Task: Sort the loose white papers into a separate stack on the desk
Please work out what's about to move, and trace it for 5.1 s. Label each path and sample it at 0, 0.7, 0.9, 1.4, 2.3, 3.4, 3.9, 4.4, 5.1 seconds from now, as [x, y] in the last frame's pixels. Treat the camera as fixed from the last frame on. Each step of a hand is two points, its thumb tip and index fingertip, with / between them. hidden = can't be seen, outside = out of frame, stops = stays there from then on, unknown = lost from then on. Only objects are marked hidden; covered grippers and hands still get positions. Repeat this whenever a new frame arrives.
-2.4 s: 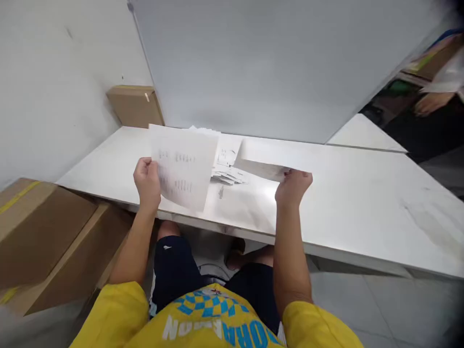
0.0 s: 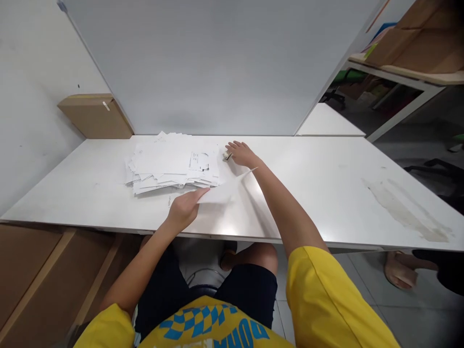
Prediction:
small cream stapler: [228, 155] [250, 182] [243, 190] [239, 189] [233, 189] [232, 178] stops
white sheets with faint text: [226, 189] [241, 230] [242, 227] [241, 230] [243, 226] [245, 210] [250, 209] [249, 209] [291, 179]
left hand: [203, 198]/[208, 190] [224, 235]/[241, 234] [225, 235]/[241, 236] [226, 239]/[241, 240] [233, 236]/[243, 231] [235, 187]/[245, 181] [237, 182]/[237, 177] [236, 186]/[235, 180] [235, 181]/[235, 177]
right hand: [234, 155]/[225, 148] [255, 184]/[249, 183] [248, 192]/[237, 188] [245, 189]/[234, 187] [240, 187]/[228, 187] [242, 203]/[242, 188] [246, 202]/[243, 187] [249, 203]/[246, 190] [301, 174]/[299, 173]

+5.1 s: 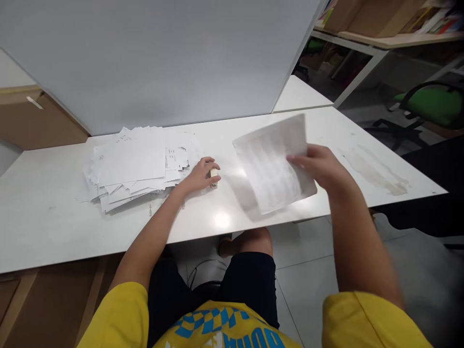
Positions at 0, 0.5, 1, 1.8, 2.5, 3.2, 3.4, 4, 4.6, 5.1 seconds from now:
white sheets with faint text: [276, 164] [259, 139] [260, 146] [267, 145] stops
white printed forms with logo: hidden hidden hidden [161, 188] [227, 185] [262, 209] [248, 218] [244, 207] [246, 201] [246, 203]
left hand: [220, 177]/[219, 172] [219, 180]/[219, 173] [205, 174]/[207, 164] [121, 182]/[114, 177] [194, 200]/[176, 172] [232, 202]/[234, 203] [232, 203]/[238, 198] [214, 178]/[220, 168] [221, 181]/[222, 171] [220, 185]/[224, 175]
right hand: [286, 159]/[284, 157] [268, 140]/[267, 137] [262, 134]/[270, 118] [184, 175]/[177, 166] [235, 199]/[237, 183] [276, 224]/[280, 209] [286, 206]/[292, 189] [243, 183]/[238, 184] [247, 180]/[243, 179] [247, 181]/[243, 181]

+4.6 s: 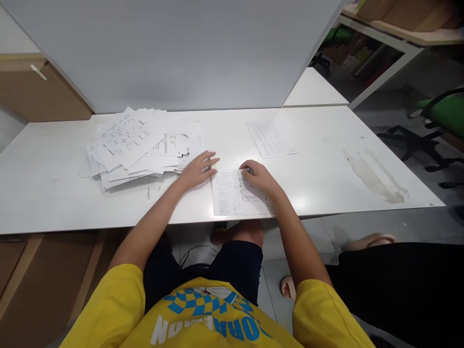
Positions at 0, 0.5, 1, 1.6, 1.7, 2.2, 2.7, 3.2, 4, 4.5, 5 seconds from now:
white printed forms with logo: [241, 192] [240, 194] [261, 187] [269, 130] [268, 134] [274, 135] [274, 143] stops
white sheets with printed table: [125, 137] [125, 137] [125, 137] [125, 137] [125, 137] [125, 137] [125, 137] [133, 144] [175, 135] [169, 155] [177, 185]
left hand: [218, 170]/[221, 161] [217, 174]/[222, 165] [217, 172]/[222, 161] [217, 174]/[225, 164] [217, 173]/[225, 163] [215, 172]/[224, 162] [218, 178]/[223, 166] [185, 175]/[191, 183] [166, 167]/[156, 155] [162, 184]/[168, 182] [158, 223]/[156, 211]
right hand: [244, 172]/[240, 171] [244, 173]/[240, 172] [270, 168]/[267, 165] [290, 127]/[290, 125] [288, 129]/[288, 126] [292, 131]/[291, 127] [247, 110]/[243, 108] [150, 150]/[159, 137] [201, 146]/[200, 136] [189, 163]/[198, 165] [204, 194]/[211, 183]

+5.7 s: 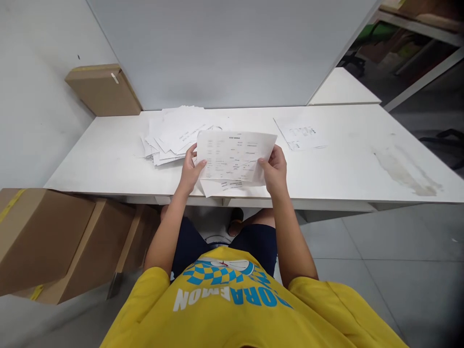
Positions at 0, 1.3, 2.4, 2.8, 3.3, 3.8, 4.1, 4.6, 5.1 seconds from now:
white sheets with printed table: [233, 157] [242, 169] [271, 178] [272, 177] [271, 176] [270, 176] [304, 172] [303, 147] [303, 128]
left hand: [207, 159]/[199, 145] [216, 165]/[217, 161] [237, 160]/[247, 152] [237, 161]/[247, 153] [232, 159]/[246, 156] [234, 160]/[246, 156] [235, 161]/[244, 157] [234, 160]/[239, 160] [234, 162]/[240, 160]
right hand: [260, 157]/[264, 146] [267, 173]/[270, 166] [295, 184]/[294, 175] [294, 181]/[293, 172] [293, 180]/[292, 171] [292, 179]/[291, 172] [330, 179]/[336, 172] unknown

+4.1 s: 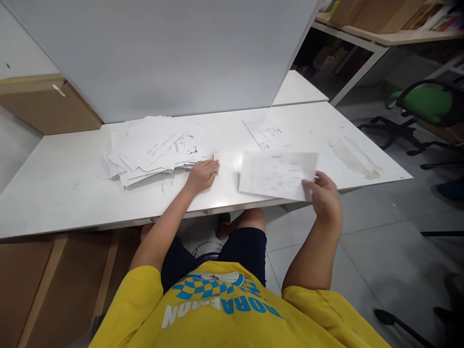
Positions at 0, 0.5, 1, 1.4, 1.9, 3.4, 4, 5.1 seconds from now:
white sheets with printed table: [278, 175] [274, 150] [271, 132] stops
white sheets with blank back: [160, 143] [160, 143] [160, 143] [149, 153] [181, 196] [197, 247] [210, 222] [204, 190]
left hand: [212, 172]/[221, 167] [211, 172]/[216, 171] [211, 173]/[217, 170] [167, 166]/[153, 154] [200, 227]/[199, 231] [188, 196]/[185, 199] [210, 198]/[205, 200] [173, 187]/[172, 187]

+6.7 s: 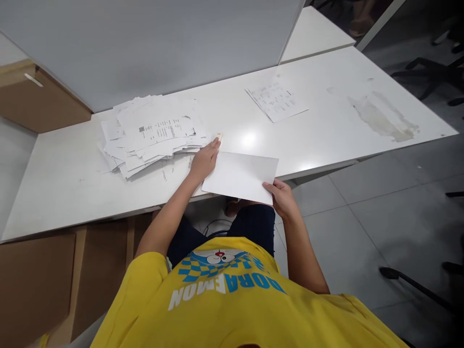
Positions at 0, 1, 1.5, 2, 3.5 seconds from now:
small cream stapler: [218, 142] hidden hidden [212, 162] [212, 162]
white sheets with blank back: [241, 177] [288, 85] [282, 96] [278, 103] [278, 103]
white sheet with QR code: [160, 128] [160, 128] [160, 128] [157, 129] [175, 145]
left hand: [217, 150]/[223, 141] [218, 153]/[222, 144] [217, 156]/[220, 150] [190, 144]/[187, 133] [134, 147]/[127, 145]
right hand: [262, 182]/[261, 179] [304, 102]/[302, 100] [285, 107]/[305, 96] [253, 125]/[251, 119] [186, 158]/[189, 145]

